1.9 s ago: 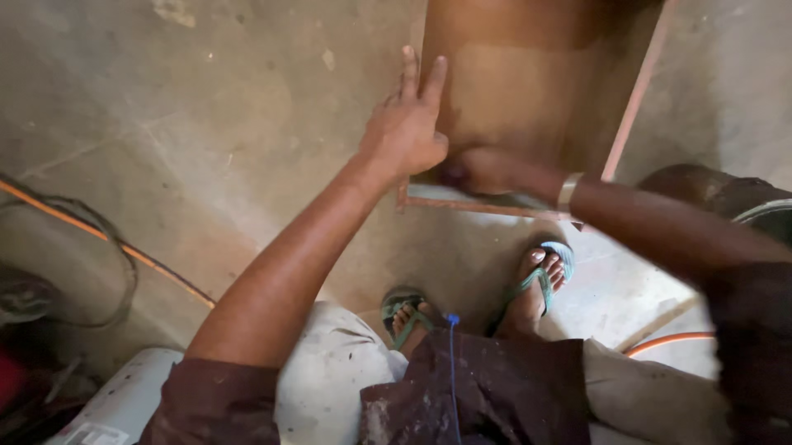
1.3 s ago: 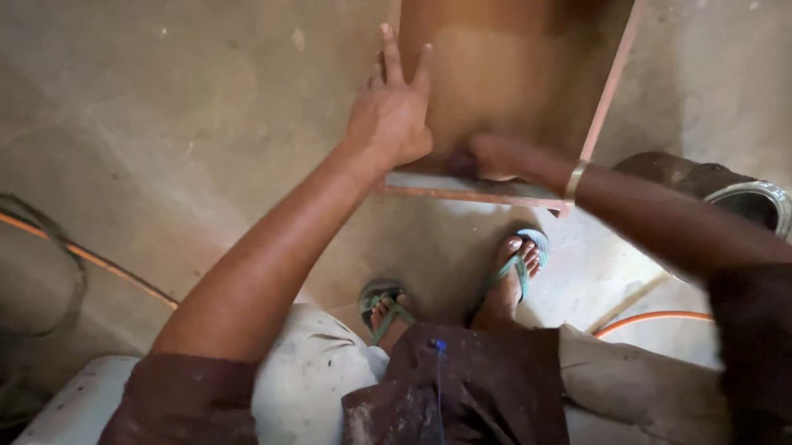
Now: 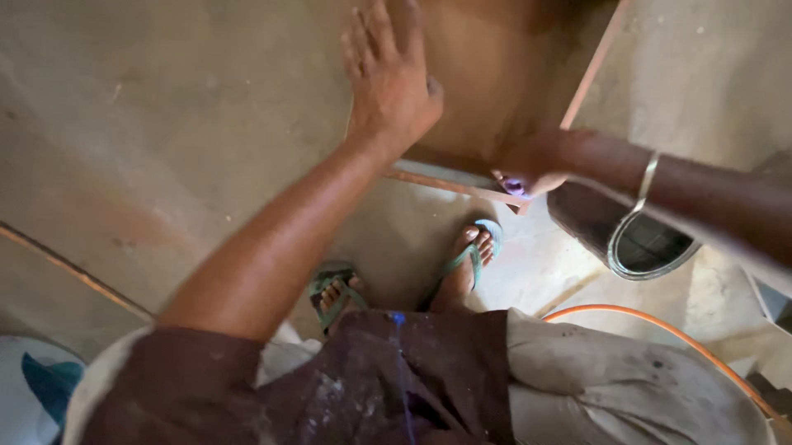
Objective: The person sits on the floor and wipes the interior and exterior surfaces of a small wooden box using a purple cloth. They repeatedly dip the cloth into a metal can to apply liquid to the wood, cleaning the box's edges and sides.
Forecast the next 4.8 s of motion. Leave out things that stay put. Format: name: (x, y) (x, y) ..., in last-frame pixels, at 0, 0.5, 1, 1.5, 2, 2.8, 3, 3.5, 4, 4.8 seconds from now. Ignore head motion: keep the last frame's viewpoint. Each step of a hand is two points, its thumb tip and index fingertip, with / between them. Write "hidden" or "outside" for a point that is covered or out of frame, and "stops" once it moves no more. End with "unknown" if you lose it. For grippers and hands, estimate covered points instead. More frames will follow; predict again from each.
wooden drawer box: (483, 62) (480, 74) (486, 76) (482, 68) (488, 69) (503, 81) (504, 89) (499, 72) (506, 68) (518, 84)
purple cloth: (514, 187) (487, 124) hidden hidden hidden (523, 194) (587, 127) (647, 227) (658, 251) (490, 175)
left hand: (420, 78)/(405, 2) (454, 128)/(447, 80) (459, 133)/(449, 91) (461, 131)/(453, 96) (461, 132)/(451, 101) (464, 129)/(455, 92) (466, 134)/(458, 99) (460, 125)/(463, 102) (464, 121)/(468, 97) (420, 109)/(426, 78)
right hand: (527, 184)/(513, 175) (494, 139)/(488, 133) (514, 77)/(516, 69) (526, 89)/(529, 81) (553, 119)/(558, 112) (534, 192)/(525, 179) (596, 139)/(595, 124) (647, 227)/(651, 223) (668, 255)/(660, 225) (507, 195)/(487, 169)

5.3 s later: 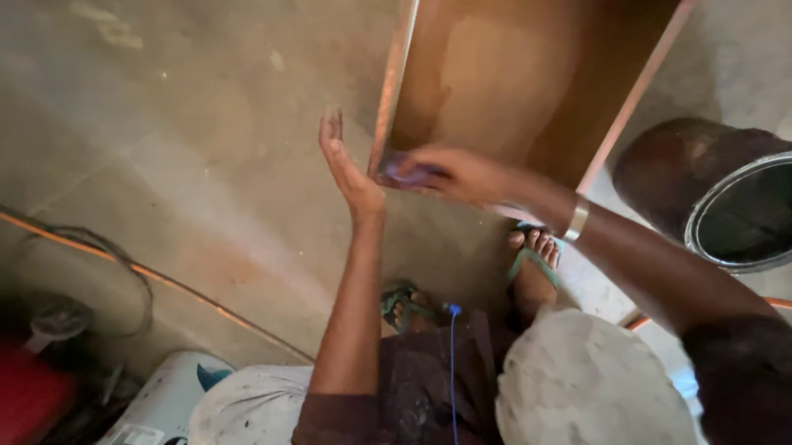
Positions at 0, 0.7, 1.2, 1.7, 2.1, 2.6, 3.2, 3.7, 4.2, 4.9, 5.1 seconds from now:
purple cloth: (408, 171) (418, 167) (400, 173) (524, 210) (405, 114) (399, 103) (420, 3) outside (420, 4) (396, 101) (417, 71)
left hand: (335, 145)/(328, 116) (342, 142)/(335, 116) (360, 134)/(349, 124) (352, 141)/(348, 124) (339, 147)/(349, 125) (342, 142)/(356, 118) (369, 46)/(365, 32) (362, 50)/(362, 39) (365, 57)/(369, 48) (365, 50)/(364, 46) (365, 47)/(364, 44)
right hand: (434, 191)/(416, 183) (432, 171)/(420, 166) (416, 178)/(411, 172) (525, 208)/(501, 206) (412, 109)/(405, 96) (404, 106)/(409, 76) (419, 33)/outside outside (413, 33)/(418, 2) (392, 108)/(391, 85) (424, 74)/(420, 61)

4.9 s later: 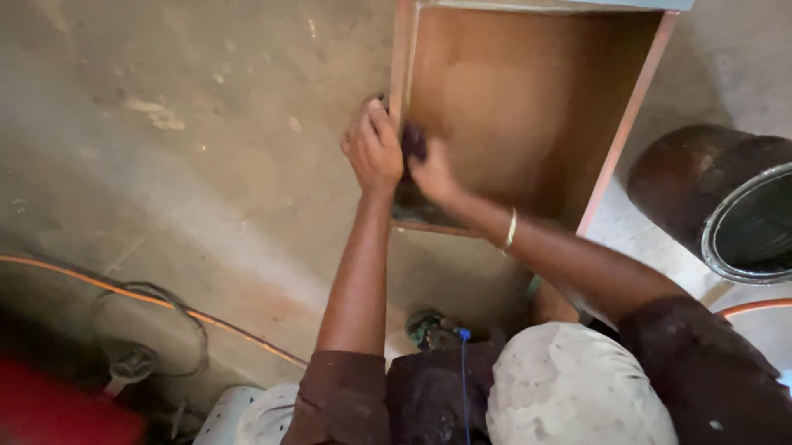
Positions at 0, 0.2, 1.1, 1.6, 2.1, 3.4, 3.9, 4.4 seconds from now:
wooden drawer box: (517, 117) (517, 117) (512, 105) (517, 61) (535, 47) (506, 31) (490, 67) (499, 60)
purple cloth: (413, 141) (430, 112) (575, 13) outside outside (549, 138) (445, 129) (443, 126)
left hand: (376, 107)/(377, 100) (376, 105)/(377, 99) (382, 98)/(384, 101) (384, 35)/(374, 40) (403, 21)/(372, 2) (396, 62)/(363, 12) (391, 93)/(359, 50) (384, 91)/(360, 48)
right hand: (410, 148)/(407, 127) (437, 115)/(433, 102) (562, 9)/outside outside outside (565, 152)/(555, 115) (470, 134)/(445, 122) (475, 98)/(448, 86)

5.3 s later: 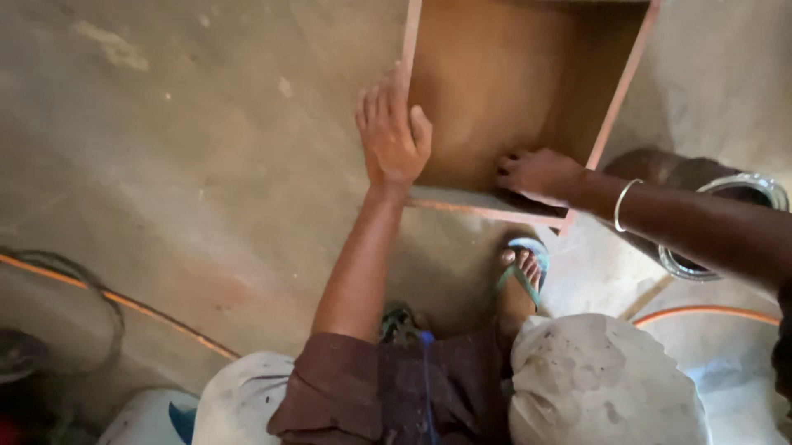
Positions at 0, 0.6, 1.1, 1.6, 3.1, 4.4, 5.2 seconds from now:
wooden drawer box: (510, 101) (515, 106) (512, 105) (513, 106) (524, 99) (549, 63) (597, 63)
purple cloth: (507, 179) (474, 96) (498, 83) (527, 110) (427, 197) (789, 254) (753, 281)
left hand: (418, 107)/(398, 63) (423, 109)/(403, 63) (423, 109)/(402, 62) (421, 108)/(402, 62) (419, 91)/(406, 61) (624, 166)/(608, 130) (617, 176)/(607, 157)
right hand: (514, 173)/(501, 167) (497, 113)/(483, 102) (510, 134)/(493, 118) (529, 138)/(516, 110) (455, 216)/(428, 196) outside outside/(763, 237)

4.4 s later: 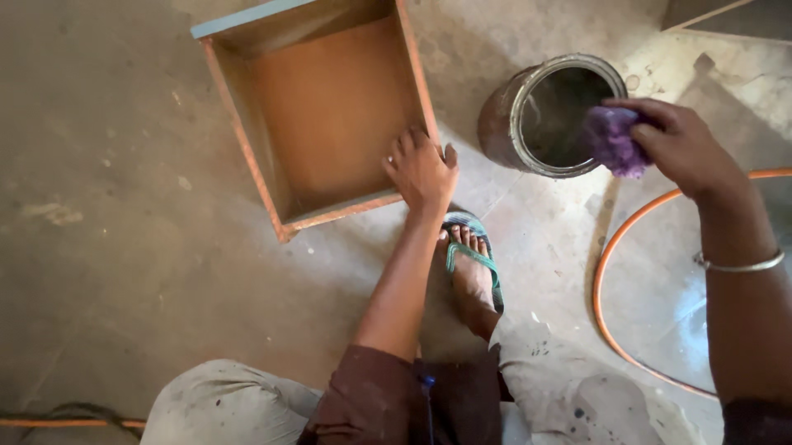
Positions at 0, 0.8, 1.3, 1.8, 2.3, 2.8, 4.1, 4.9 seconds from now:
wooden drawer box: (332, 114) (300, 111) (236, 158) (191, 171) (170, 171) (166, 175) (162, 164) (126, 196)
purple cloth: (615, 138) (570, 182) (283, 152) (202, 35) (200, 79) hidden (221, 287) (102, 44)
left hand: (447, 147)/(414, 130) (386, 169)/(375, 160) (222, 211)/(211, 184) (155, 225)/(123, 196) (139, 228)/(101, 195) (156, 233)/(109, 202) (87, 240)/(121, 208) (20, 280)/(58, 215)
right hand: (634, 133)/(612, 107) (599, 163)/(556, 143) (328, 186)/(281, 151) (258, 78)/(207, 71) (267, 105)/(202, 98) unknown

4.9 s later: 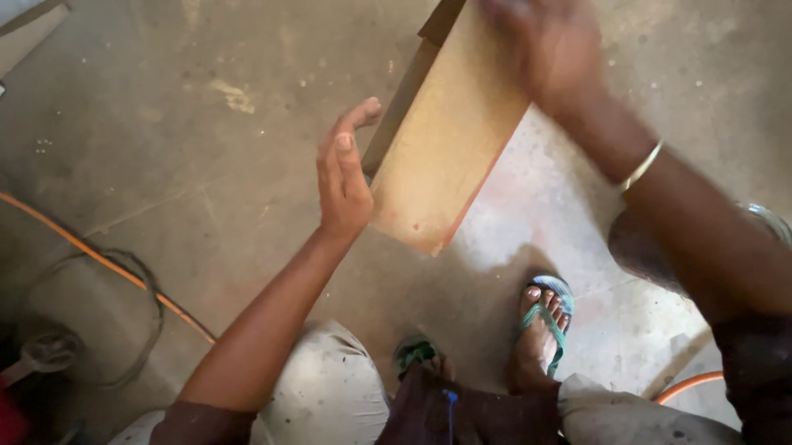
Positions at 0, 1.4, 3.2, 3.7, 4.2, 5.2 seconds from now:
wooden drawer box: (448, 124) (440, 121) (454, 133) (476, 118) (484, 133) (479, 122)
purple cloth: (497, 12) hidden (491, 67) (414, 267) (758, 207) (781, 336)
left hand: (345, 137)/(373, 106) (379, 122)/(411, 117) (384, 172)/(375, 181) (384, 176)/(388, 196) (448, 211)/(413, 193) (411, 145)/(404, 152)
right hand: (503, 31)/(483, 0) (530, 32)/(517, 13) (499, 103)/(479, 70) (439, 306)/(399, 286) (771, 210)/(743, 187) outside/(786, 323)

